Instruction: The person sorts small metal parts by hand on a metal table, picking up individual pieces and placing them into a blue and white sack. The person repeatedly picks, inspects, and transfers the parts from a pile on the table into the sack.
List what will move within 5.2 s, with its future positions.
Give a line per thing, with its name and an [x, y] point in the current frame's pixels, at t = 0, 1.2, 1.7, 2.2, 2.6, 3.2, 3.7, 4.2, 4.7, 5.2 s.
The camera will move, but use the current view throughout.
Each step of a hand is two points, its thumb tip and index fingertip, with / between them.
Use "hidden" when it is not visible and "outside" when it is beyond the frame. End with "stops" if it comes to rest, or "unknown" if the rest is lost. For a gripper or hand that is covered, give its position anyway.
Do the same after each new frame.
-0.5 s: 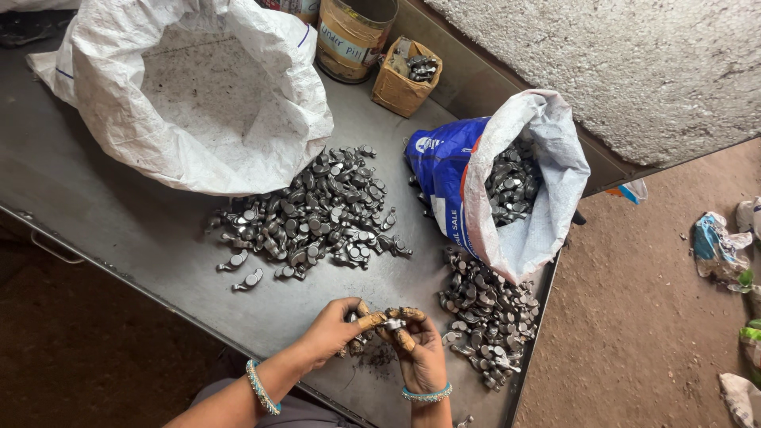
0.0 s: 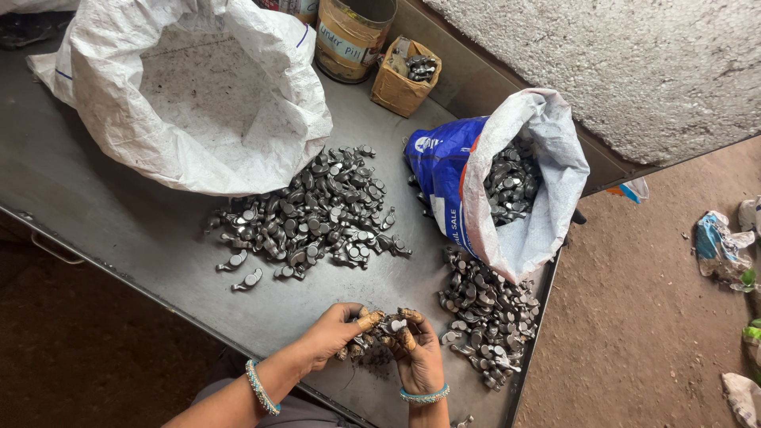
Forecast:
small metal part: [396, 325] hidden [421, 70] hidden hidden hidden hidden hidden hidden hidden
pile of small metal parts: [315, 216] [315, 216] [315, 216] [317, 221] [308, 229] [306, 286] [327, 278] [340, 249] stops
blue and white sack: [499, 184] [499, 184] [499, 184] [499, 184] [499, 184] [499, 184] [499, 184] [498, 185] [519, 145] [523, 142]
left hand: [379, 315]/[378, 320] [320, 284]/[301, 250] [278, 292]/[216, 213] [281, 275]/[238, 185] [271, 279]/[239, 188] [259, 318]/[260, 234] [267, 311]/[270, 237] [382, 269]/[394, 199] [483, 196]/[509, 125] [490, 186]/[498, 108]
right hand: [406, 331]/[407, 314] [389, 289]/[391, 286] [441, 54]/[446, 52] [330, 159]/[347, 135] [314, 173]/[331, 159] [306, 268]/[324, 241] [386, 176]/[393, 170] [440, 257]/[487, 254] [480, 155]/[501, 140] [422, 194]/[442, 182]

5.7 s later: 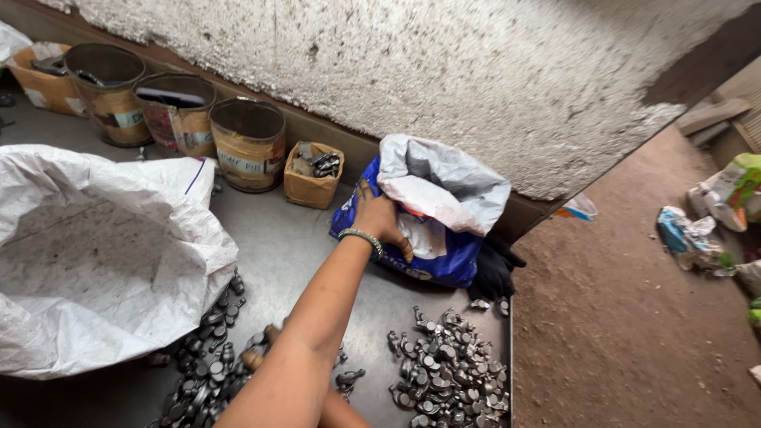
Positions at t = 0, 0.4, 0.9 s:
left hand: [416, 265]/[403, 184] [378, 163]/[378, 153] [425, 144]/[395, 159]
right hand: [252, 347]/[270, 303] [240, 330]/[266, 285] [230, 331]/[262, 281]

